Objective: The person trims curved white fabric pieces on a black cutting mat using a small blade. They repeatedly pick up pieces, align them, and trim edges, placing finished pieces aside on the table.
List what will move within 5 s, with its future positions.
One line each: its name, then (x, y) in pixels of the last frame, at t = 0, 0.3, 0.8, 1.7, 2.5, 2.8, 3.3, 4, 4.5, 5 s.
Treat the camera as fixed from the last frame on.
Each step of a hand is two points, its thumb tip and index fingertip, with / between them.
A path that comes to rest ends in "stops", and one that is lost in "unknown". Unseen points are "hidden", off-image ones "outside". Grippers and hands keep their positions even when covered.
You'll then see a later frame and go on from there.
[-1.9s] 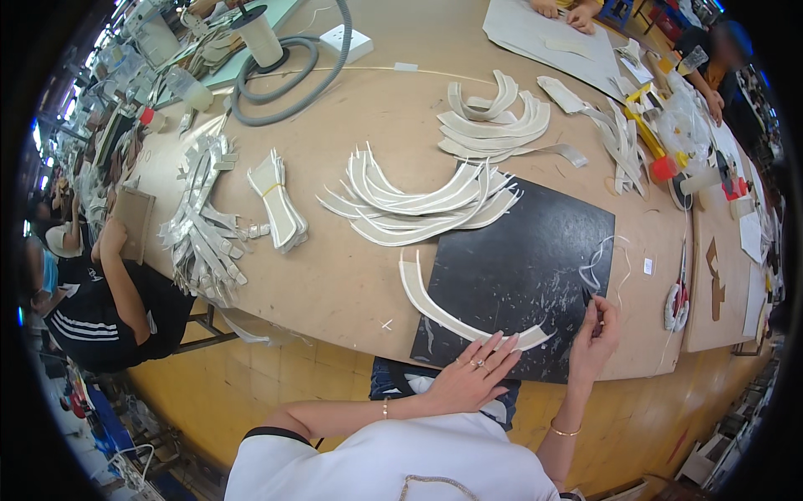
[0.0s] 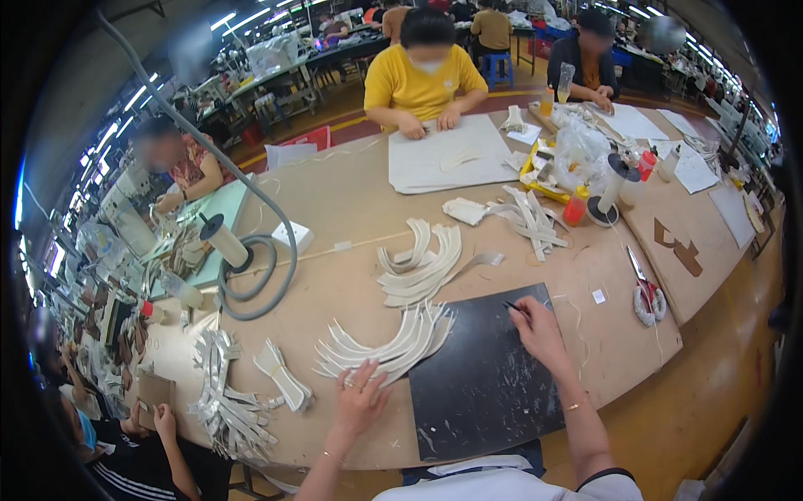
small black thread snips: (513, 307) hidden hidden hidden (478, 306) (495, 315) hidden hidden hidden (544, 401)
curved cream fabric piece: (409, 262) (409, 256) (404, 232) (416, 266) (422, 296) (429, 312) (400, 380) (482, 413) (489, 427) (468, 400)
curved cream fabric piece: hidden hidden hidden (420, 269) (431, 296) (452, 300) (486, 225) stops
curly white tape backing strip: (565, 307) (565, 307) (565, 307) (565, 307) (565, 307) (565, 307) (565, 307) (565, 307) (531, 317) (506, 320)
left hand: (385, 387)/(382, 371) (437, 363)/(433, 343) (427, 293)/(416, 273) (413, 279)/(422, 275) (430, 315)/(430, 319) (432, 324)/(435, 327) (381, 381)/(399, 372) (447, 410)/(418, 384) (497, 447)/(495, 409) (498, 409)/(495, 390)
right hand: (513, 315)/(517, 310) (425, 268)/(431, 258) (405, 235)/(408, 225) (434, 276)/(432, 267) (439, 309)/(443, 302) (458, 306)/(459, 302) (476, 235)/(482, 216) (526, 414)/(535, 415) (541, 341)/(547, 352) (533, 369)/(536, 364)

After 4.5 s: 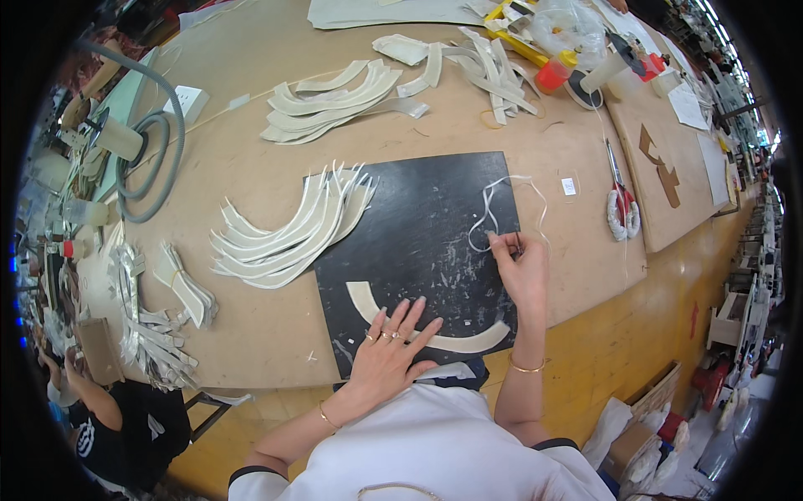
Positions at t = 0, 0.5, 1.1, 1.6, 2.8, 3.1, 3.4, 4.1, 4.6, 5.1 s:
small black thread snips: hidden (496, 331) hidden hidden (586, 383) (505, 383) (482, 357) (418, 346) (411, 339) (404, 345)
curved cream fabric piece: (424, 339) (394, 319) (401, 319) (401, 319) (423, 310) (423, 309) (427, 308) (413, 318) (439, 317) (437, 318)
curly white tape backing strip: (488, 210) (430, 237) (401, 281) (397, 289) hidden hidden hidden hidden hidden hidden
narrow white reinforcing tape: hidden hidden hidden hidden hidden (459, 404) (430, 368) (373, 339) (375, 291) (374, 290)
left hand: (434, 363)/(431, 316) (434, 331)/(431, 304) (290, 277)/(306, 279) (411, 309)/(409, 304) (515, 335)/(504, 284) (520, 331)/(512, 278) (434, 340)/(424, 287) (361, 335)/(370, 327) (363, 288)/(358, 280) (363, 286)/(358, 280)
right hand: (494, 234)/(499, 247) (483, 281)/(489, 278) (490, 309)/(490, 297) (619, 296)/(628, 275) (563, 392)/(555, 390) (474, 419)/(461, 414) (440, 383)/(433, 377) (386, 348)/(380, 346) (399, 332)/(379, 298) (391, 342)/(381, 293)

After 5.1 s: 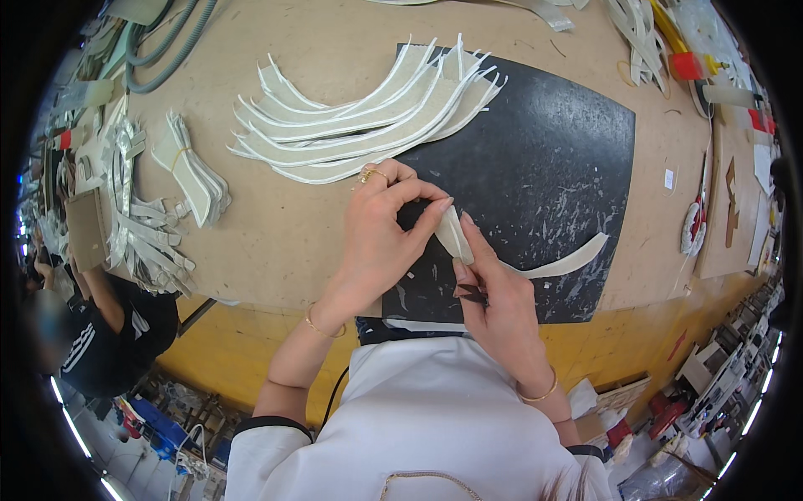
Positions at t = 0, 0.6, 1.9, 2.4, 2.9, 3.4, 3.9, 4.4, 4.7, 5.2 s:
small black thread snips: (473, 294) hidden (481, 269) (477, 263) (476, 260) (487, 266) (487, 272) (486, 271) (489, 272) (499, 277)
curved cream fabric piece: (522, 273) (488, 266) (510, 264) (510, 262) (504, 261) (508, 263) (515, 262) (512, 261) (510, 262) (504, 261)
narrow white reinforcing tape: (454, 215) (447, 254) (453, 226) (453, 227) (452, 225) (456, 229) (459, 233) (459, 236) (462, 239) (467, 242)
left hand: (442, 207)/(438, 198) (440, 261)/(435, 250) (441, 205)/(436, 198) (423, 228)/(447, 211) (402, 247)/(440, 215) (404, 261)/(444, 218) (405, 261)/(448, 214) (406, 264)/(449, 220) (407, 263)/(457, 233) (407, 267)/(456, 235)
right hand: (454, 284)/(463, 222) (450, 266)/(459, 236) (467, 267)/(471, 261) (463, 253)/(474, 262) (461, 249)/(470, 260) (466, 255)/(473, 261) (472, 262)/(477, 263) (473, 268)/(478, 263) (475, 265)/(481, 265) (485, 273)/(491, 264)

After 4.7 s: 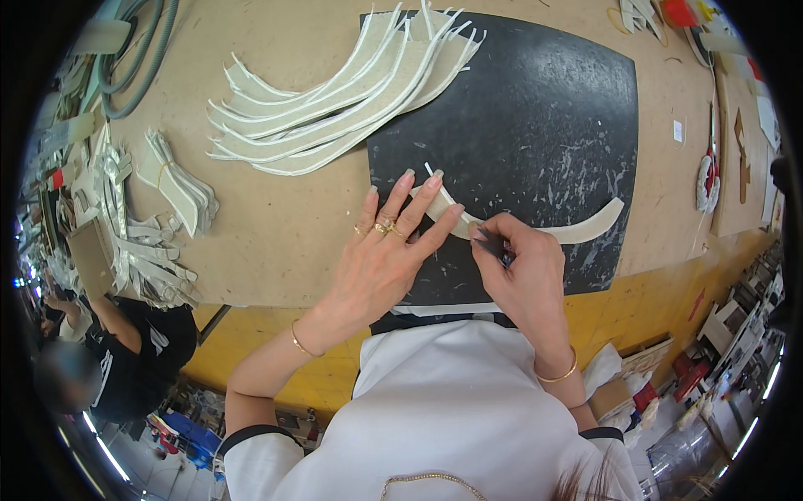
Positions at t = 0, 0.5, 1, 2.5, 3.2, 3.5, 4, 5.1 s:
small black thread snips: (494, 245) (506, 251) (511, 245) (501, 242) (512, 240) (509, 237) (506, 235) (501, 236)
curved cream fabric piece: (517, 233) (510, 232) (496, 232) (486, 230) (478, 224) stops
narrow white reinforcing tape: (462, 213) (468, 215) (461, 211) (462, 214) (454, 212) (456, 212) (441, 205) (436, 204)
left hand: (407, 245)/(456, 207) (408, 248)/(455, 209) (416, 254)/(474, 221) (442, 270)/(453, 217) (427, 260)/(440, 209) (431, 261)/(445, 215) (440, 258)/(453, 215) (467, 274)/(467, 219)
right hand: (479, 240)/(486, 239) (490, 248)/(497, 237) (497, 243)/(503, 235) (483, 244)/(491, 232) (491, 231)/(500, 232) stops

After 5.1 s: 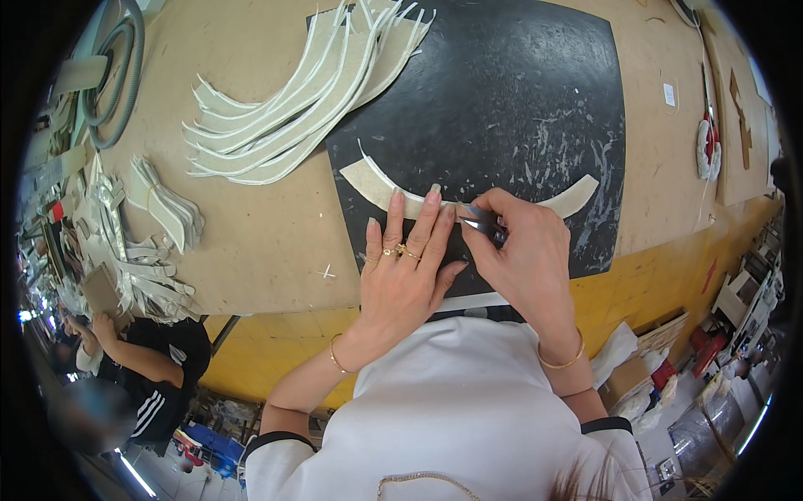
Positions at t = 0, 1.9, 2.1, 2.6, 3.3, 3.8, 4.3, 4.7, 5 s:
small black thread snips: (483, 223) (542, 224) (533, 226) (478, 229) (480, 229) (481, 230) (480, 228) (483, 241) (500, 239)
curved cream fabric piece: (457, 213) (469, 222) (466, 223) (428, 222) (423, 222) (421, 221) (423, 221) stops
narrow white reinforcing tape: (413, 197) (398, 205) (395, 201) (364, 206) (366, 205) (359, 201) (368, 205) stops
left hand: (454, 266)/(446, 209) (458, 261)/(489, 213) (450, 267)/(485, 222) (428, 271)/(456, 221) (345, 265)/(372, 248) (448, 294)/(428, 219) (456, 277)/(430, 219) (458, 268)/(434, 217) (460, 267)/(434, 213)
right hand: (471, 223)/(480, 219) (525, 220)/(534, 216) (517, 225)/(524, 219) (464, 232)/(477, 220) (466, 223)/(478, 224) (468, 226)/(479, 224) (469, 227)/(478, 223) (470, 241)/(479, 227) (482, 240)/(488, 224)

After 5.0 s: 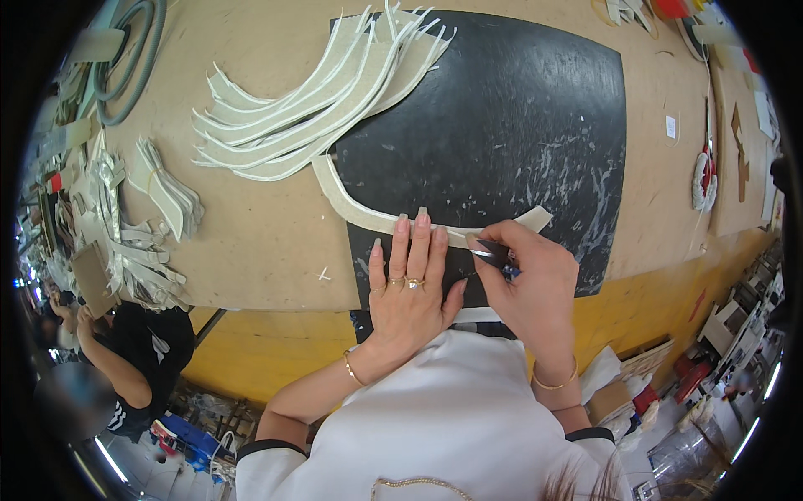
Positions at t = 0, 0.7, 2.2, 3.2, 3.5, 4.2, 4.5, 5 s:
small black thread snips: (496, 256) (522, 245) (532, 270) (534, 261) (540, 244) (529, 262) (532, 269) (532, 251)
curved cream fabric piece: (427, 233) (435, 234) (420, 233) (419, 234) (415, 234) (419, 259) stops
narrow white reinforcing tape: (375, 213) (381, 213) (382, 218) (383, 217) (382, 217) (389, 240) stops
left hand: (453, 280)/(433, 225) (454, 281)/(462, 233) (459, 288)/(452, 242) (485, 291)/(463, 236) (482, 291)/(464, 234) (465, 296)/(469, 253) (468, 299)/(473, 255) (465, 295)/(480, 254)
right hand: (478, 255)/(485, 240) (501, 238)/(511, 236) (504, 266)/(514, 259) (513, 252)/(522, 247) (521, 239)/(529, 234) (514, 256)/(523, 249) (514, 267)/(520, 258) (516, 250)/(523, 242)

